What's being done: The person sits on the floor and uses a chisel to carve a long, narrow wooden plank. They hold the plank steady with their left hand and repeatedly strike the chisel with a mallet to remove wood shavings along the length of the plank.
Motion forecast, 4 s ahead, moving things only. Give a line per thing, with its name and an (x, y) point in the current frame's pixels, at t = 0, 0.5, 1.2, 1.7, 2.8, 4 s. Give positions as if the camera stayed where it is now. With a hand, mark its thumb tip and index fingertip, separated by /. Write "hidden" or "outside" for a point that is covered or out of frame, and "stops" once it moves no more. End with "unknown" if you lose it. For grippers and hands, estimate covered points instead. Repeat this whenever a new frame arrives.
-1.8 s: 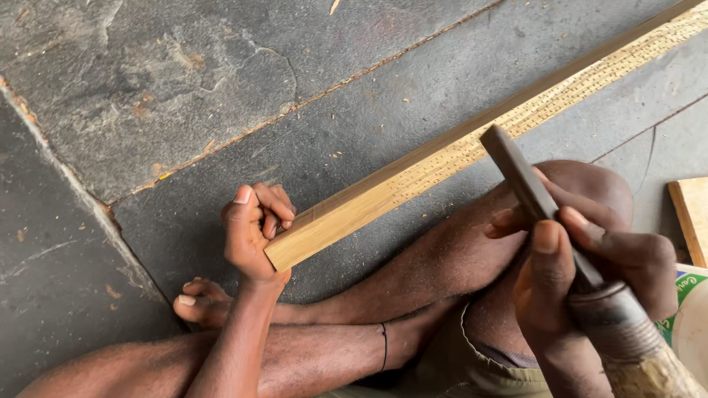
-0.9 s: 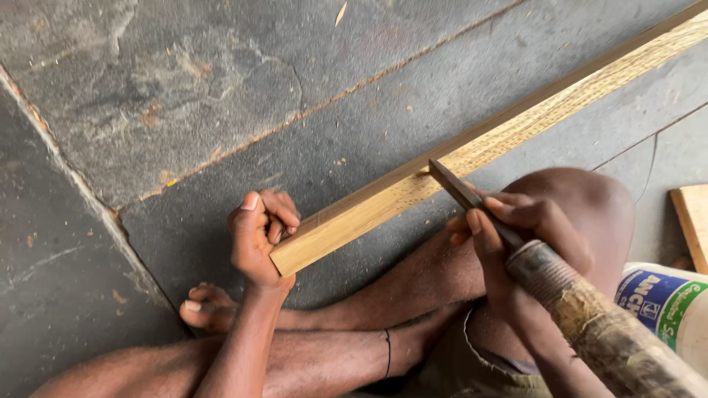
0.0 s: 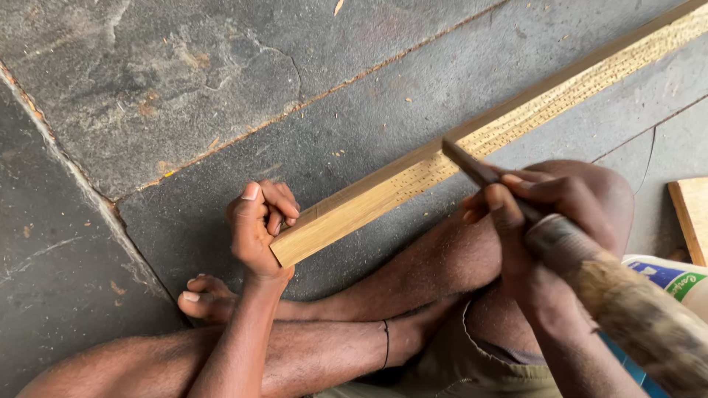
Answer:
chisel with wooden handle: (555, 238) (572, 265) (521, 336) (477, 343) (509, 340) (504, 343)
long narrow wooden plank: (487, 133) (484, 132) (466, 152) (465, 157) (472, 154) (474, 151)
left hand: (247, 188)/(284, 220) (248, 190)/(285, 219) (276, 202)/(310, 231) (282, 207)/(315, 238) stops
right hand: (496, 184)/(509, 188) (516, 197)/(535, 203) (475, 298)/(503, 284) (445, 287)/(464, 288) stops

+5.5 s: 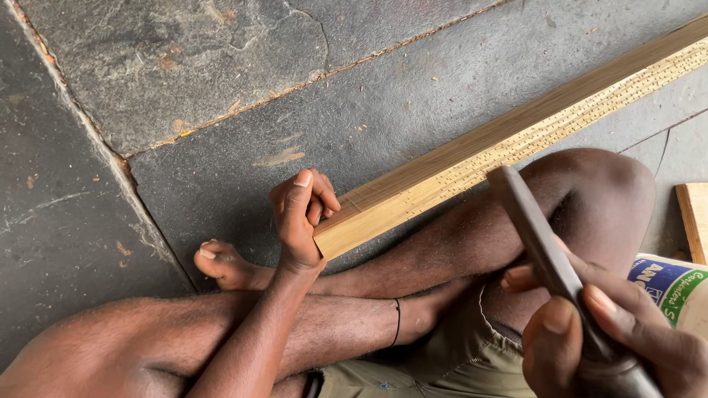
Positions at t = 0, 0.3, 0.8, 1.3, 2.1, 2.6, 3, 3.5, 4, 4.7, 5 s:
chisel with wooden handle: (581, 321) (540, 310) (569, 316) (515, 296) (524, 304) (581, 322) (610, 319) (450, 301) (496, 280) (575, 280) (589, 278)
long narrow wooden plank: (509, 135) (510, 132) (501, 131) (503, 142) (509, 134) (512, 128) (532, 125) (499, 126) (571, 119) (544, 103) (543, 103)
left hand: (302, 177)/(326, 213) (301, 176)/(325, 212) (300, 177)/(324, 213) (300, 177)/(324, 214) (297, 173)/(321, 210) (295, 173)/(319, 210) (310, 167)/(333, 204) (397, 123)/(415, 164) (364, 111)/(387, 148) (290, 162)/(318, 198) (296, 162)/(320, 197)
right hand: (496, 267)/(518, 262) (471, 253)/(492, 247) (475, 252)/(497, 243) (473, 253)/(495, 240) (476, 254)/(494, 254) (508, 250)/(533, 258) (465, 246)/(486, 242) (415, 267)/(438, 275) (465, 256)/(480, 252) (533, 243)/(552, 232) (534, 231)/(565, 229)

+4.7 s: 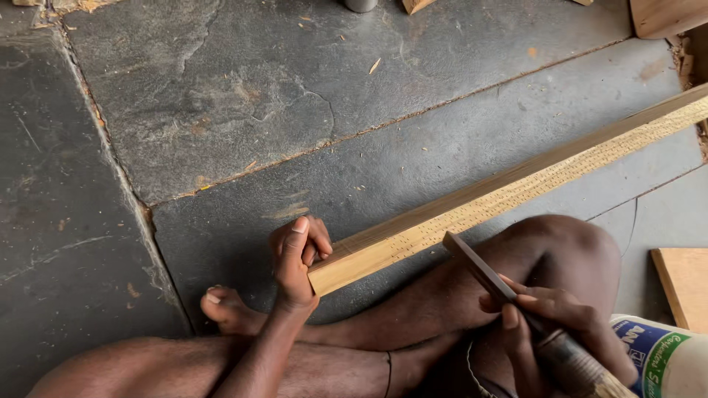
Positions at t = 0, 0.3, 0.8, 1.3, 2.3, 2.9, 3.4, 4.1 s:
chisel with wooden handle: (548, 337) (557, 335) (525, 328) (505, 313) (567, 341) (517, 330) (561, 344) (469, 351)
long narrow wooden plank: (514, 185) (514, 184) (498, 188) (495, 190) (495, 186) (505, 187) (505, 190) (484, 198)
right hand: (511, 303)/(525, 293) (511, 292)/(535, 291) (491, 294)/(511, 287) (465, 280)/(478, 275) (469, 285)/(478, 275) (480, 295)/(491, 283) (513, 293)/(536, 289) (430, 304)/(436, 289)

